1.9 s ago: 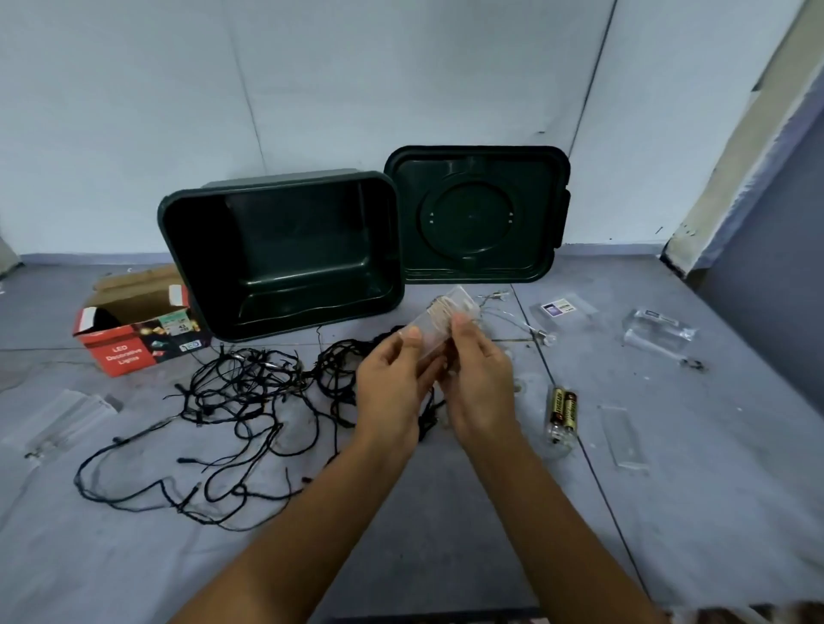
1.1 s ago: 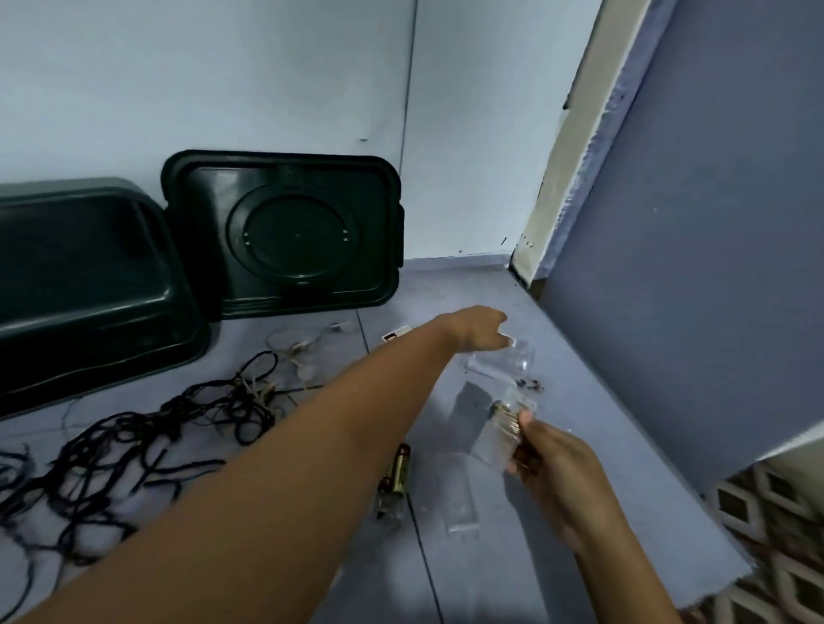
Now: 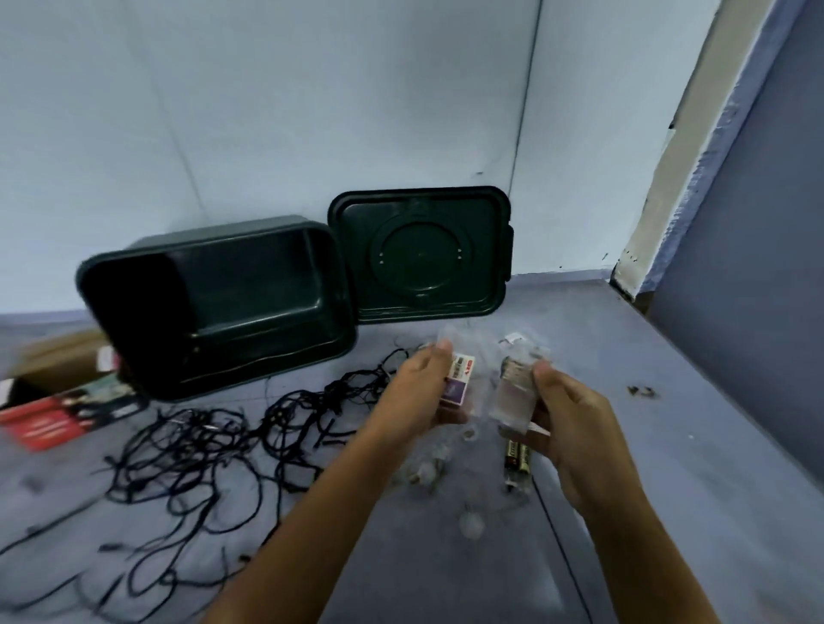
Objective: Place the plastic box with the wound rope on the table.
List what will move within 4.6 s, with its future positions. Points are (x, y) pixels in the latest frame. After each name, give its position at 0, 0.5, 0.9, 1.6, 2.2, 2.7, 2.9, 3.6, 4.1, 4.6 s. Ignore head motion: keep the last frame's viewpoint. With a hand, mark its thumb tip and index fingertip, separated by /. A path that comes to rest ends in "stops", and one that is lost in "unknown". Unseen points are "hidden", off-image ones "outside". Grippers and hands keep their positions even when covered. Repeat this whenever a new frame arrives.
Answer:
clear plastic box with wound rope: (516, 387) (392, 432) (376, 431) (358, 449) (359, 459) (374, 543) (377, 541) (375, 551) stops
clear zip bag with purple label: (463, 377) (360, 435) (364, 448) (361, 453) (363, 463) (376, 538) (382, 534) (380, 546) stops
left hand: (448, 339)/(466, 367) (332, 408)/(358, 418) (338, 419)/(367, 419) (335, 433)/(369, 434) (337, 447)/(327, 406) (346, 499)/(355, 476) (342, 502)/(350, 478) (342, 534)/(366, 517) (341, 538)/(357, 514) (345, 566)/(354, 542)
right hand: (536, 360)/(504, 368) (401, 409)/(380, 422) (396, 415)/(373, 414) (376, 463)/(376, 437) (371, 475)/(375, 434) (388, 558)/(375, 536) (418, 512)/(415, 476) (404, 519)/(393, 509) (406, 510)/(399, 498) (403, 549)/(404, 528)

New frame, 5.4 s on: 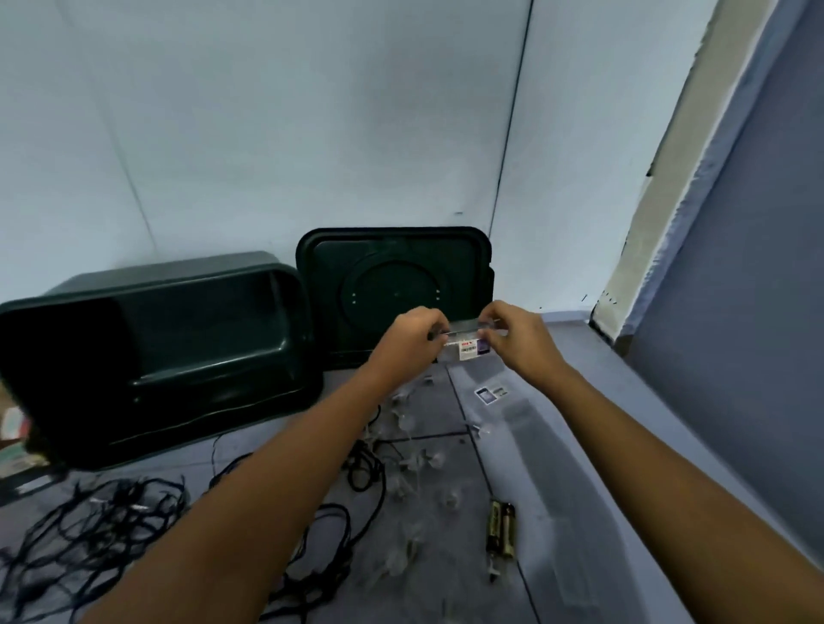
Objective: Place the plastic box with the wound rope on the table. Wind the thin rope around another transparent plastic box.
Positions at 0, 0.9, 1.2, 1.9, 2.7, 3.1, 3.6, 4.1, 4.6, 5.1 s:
clear plastic box with wound rope: (463, 347) (476, 360) stops
clear zip bag with purple label: (466, 342) (479, 356) stops
transparent plastic battery box: outside outside outside outside outside (71, 535) (374, 528) (395, 520) (412, 550) (402, 572)
transparent plastic box cover: outside outside outside outside outside (28, 468) (361, 522) (390, 513) (411, 547) hidden
left hand: (441, 337)/(442, 333) (457, 348)/(455, 325) (325, 394)/(328, 360) outside outside (46, 479)/(54, 436) (380, 538)/(394, 497) (410, 524)/(415, 475) (411, 541)/(408, 486) (390, 549)/(392, 533)
right hand: (483, 331)/(482, 324) (480, 353)/(485, 331) (331, 402)/(342, 363) outside outside (86, 546)/(148, 453) (408, 559)/(404, 466) (423, 534)/(411, 458) (431, 514)/(408, 469) (396, 551)/(389, 567)

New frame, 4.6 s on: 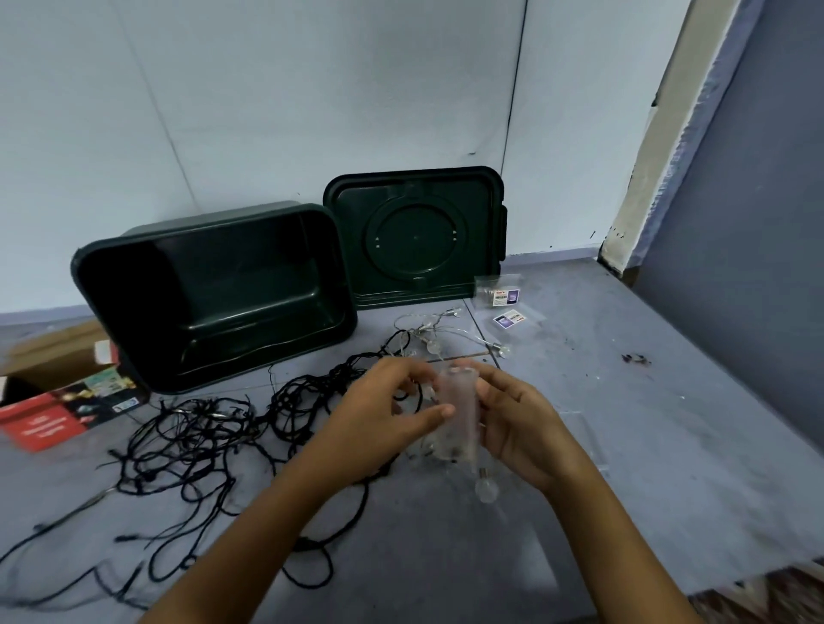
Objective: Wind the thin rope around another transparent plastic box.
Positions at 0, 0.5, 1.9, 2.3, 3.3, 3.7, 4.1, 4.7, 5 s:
transparent plastic battery box: (457, 412) (451, 435) (396, 389) (371, 394) (393, 412) (368, 369) (396, 404) (353, 370) (398, 416)
thin pale rope: (496, 508) (487, 496) (401, 384) (381, 399) (398, 391) (386, 383) (399, 394) (360, 374) (400, 400)
left hand: (456, 406)/(450, 368) (438, 417)/(437, 411) (373, 386)/(383, 389) (353, 385)/(347, 395) (370, 405)/(373, 407) (346, 366)/(349, 373) (376, 399)/(373, 401) (332, 368)/(337, 372) (376, 409)/(379, 406)
right hand: (473, 378)/(445, 363) (444, 416)/(437, 433) (381, 403)/(374, 416) (387, 425)/(379, 446) (401, 329)/(399, 359) (389, 432)/(369, 451) (387, 339)/(400, 372) (365, 479)/(343, 501) (393, 336)/(398, 355)

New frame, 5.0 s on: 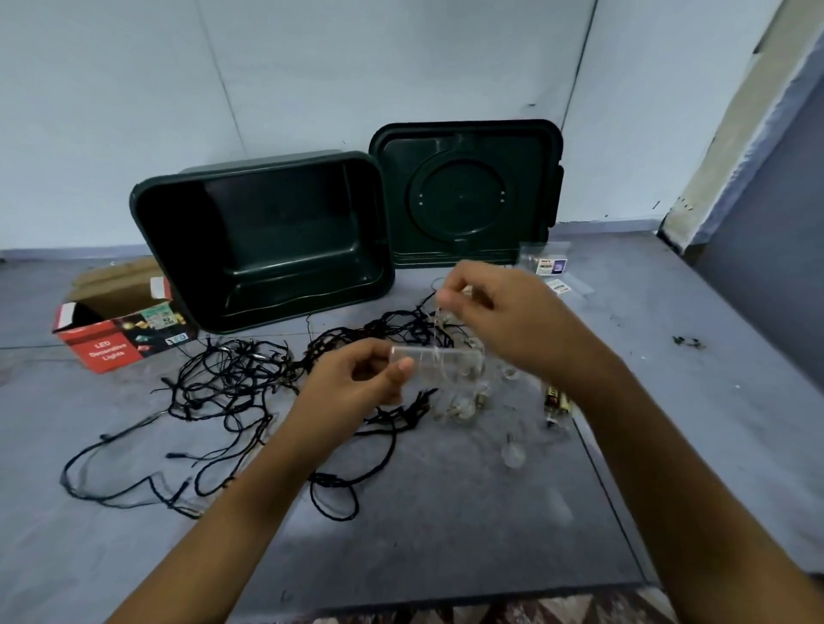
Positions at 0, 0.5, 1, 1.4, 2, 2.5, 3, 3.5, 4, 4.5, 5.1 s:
transparent plastic battery box: (436, 367) (406, 322) (445, 368) (414, 337) (419, 349) (394, 351) (404, 347) (416, 368) (406, 348) (423, 368) (393, 324)
thin pale rope: (438, 354) (411, 336) (445, 365) (419, 341) (421, 350) (402, 349) (406, 348) (417, 364) (407, 350) (423, 366) (394, 331)
left hand: (413, 360)/(416, 359) (381, 318)/(388, 322) (415, 361)/(426, 358) (389, 331)/(395, 334) (389, 347)/(398, 341) (386, 347)/(389, 347) (376, 342)/(385, 341) (389, 361)/(395, 360) (378, 344)/(385, 349) (395, 358)/(402, 354) (366, 321)/(372, 329)
right hand: (437, 289)/(440, 309) (412, 413)/(406, 450) (434, 331)/(437, 345) (395, 416)/(398, 436) (430, 363)/(426, 372) (399, 354)/(392, 372) (420, 381)/(400, 403) (404, 301)/(422, 345) (408, 381)/(404, 406) (423, 304)/(424, 336) (395, 422)/(378, 451)

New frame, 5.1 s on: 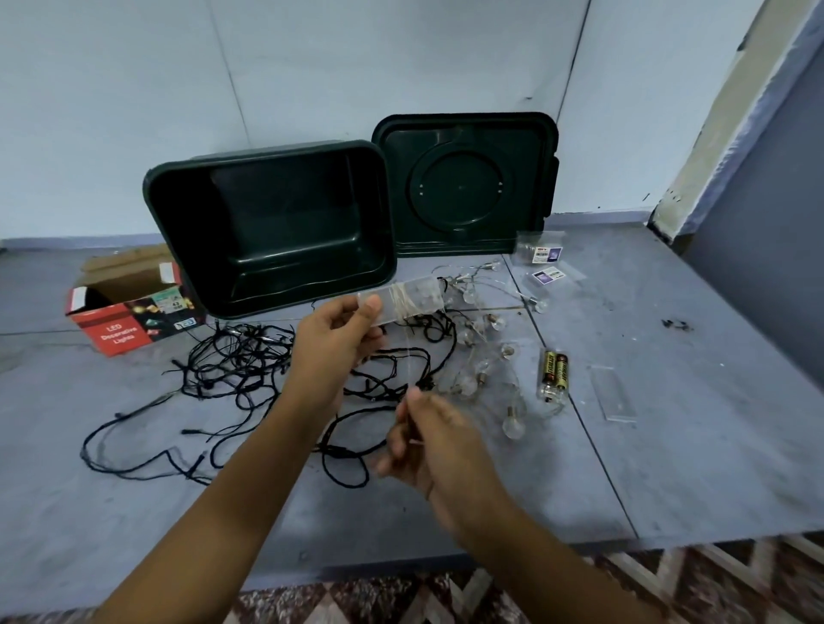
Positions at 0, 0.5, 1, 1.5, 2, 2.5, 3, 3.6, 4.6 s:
transparent plastic battery box: (402, 301) (430, 343) (403, 298) (430, 333) (397, 293) (418, 328) (403, 299) (428, 331) (422, 331)
thin pale rope: (403, 306) (429, 339) (401, 301) (427, 330) (396, 295) (417, 326) (403, 301) (428, 329) (420, 330)
left hand: (376, 297)/(381, 306) (404, 335)/(413, 334) (376, 295)/(383, 301) (402, 327)/(411, 326) (371, 291)/(376, 297) (391, 323)/(397, 322) (377, 297)/(383, 301) (399, 326)/(409, 321) (398, 325)/(405, 321)
right hand: (405, 389)/(390, 416) (428, 274)/(430, 296) (369, 405)/(352, 419) (411, 256)/(420, 288) (391, 370)/(376, 398) (433, 261)/(436, 286) (412, 367)/(406, 400) (430, 260)/(435, 276) (421, 280)/(434, 307)

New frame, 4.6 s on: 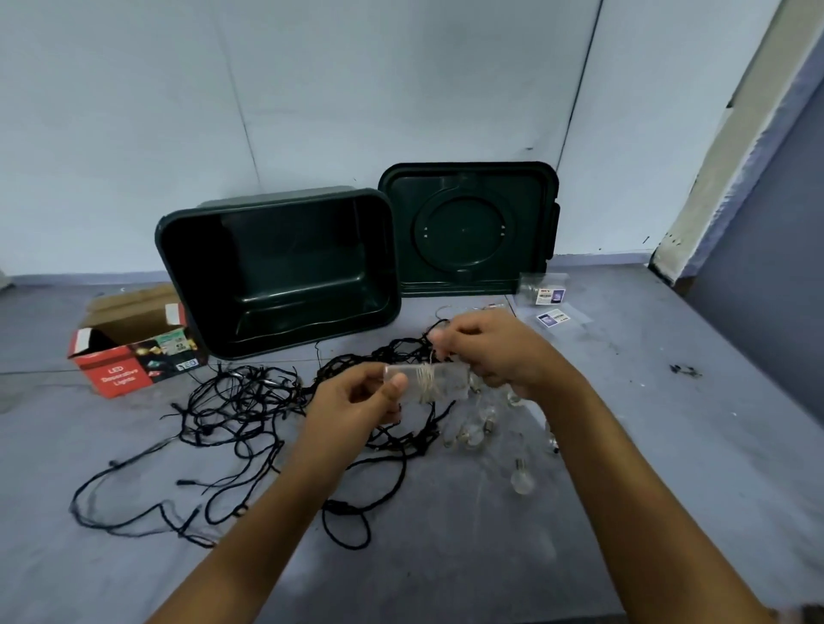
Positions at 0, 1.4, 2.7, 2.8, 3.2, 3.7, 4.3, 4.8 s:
transparent plastic battery box: (427, 382) (441, 370) (407, 344) (412, 349) (444, 383) (428, 353) (442, 379) (429, 355)
thin pale rope: (426, 381) (439, 369) (407, 347) (414, 350) (444, 382) (427, 354) (442, 377) (428, 356)
left hand: (404, 377)/(410, 371) (411, 366)/(422, 359) (380, 342)/(390, 346) (387, 344)/(395, 352) (417, 373)/(425, 369) (400, 347)/(411, 352) (416, 370)/(425, 370) (402, 350)/(412, 353)
right hand: (427, 329)/(440, 357) (437, 375)/(439, 386) (410, 429)/(401, 466) (404, 421)/(396, 443) (454, 333)/(448, 354) (425, 411)/(419, 422) (450, 322)/(446, 335) (414, 435)/(402, 451)

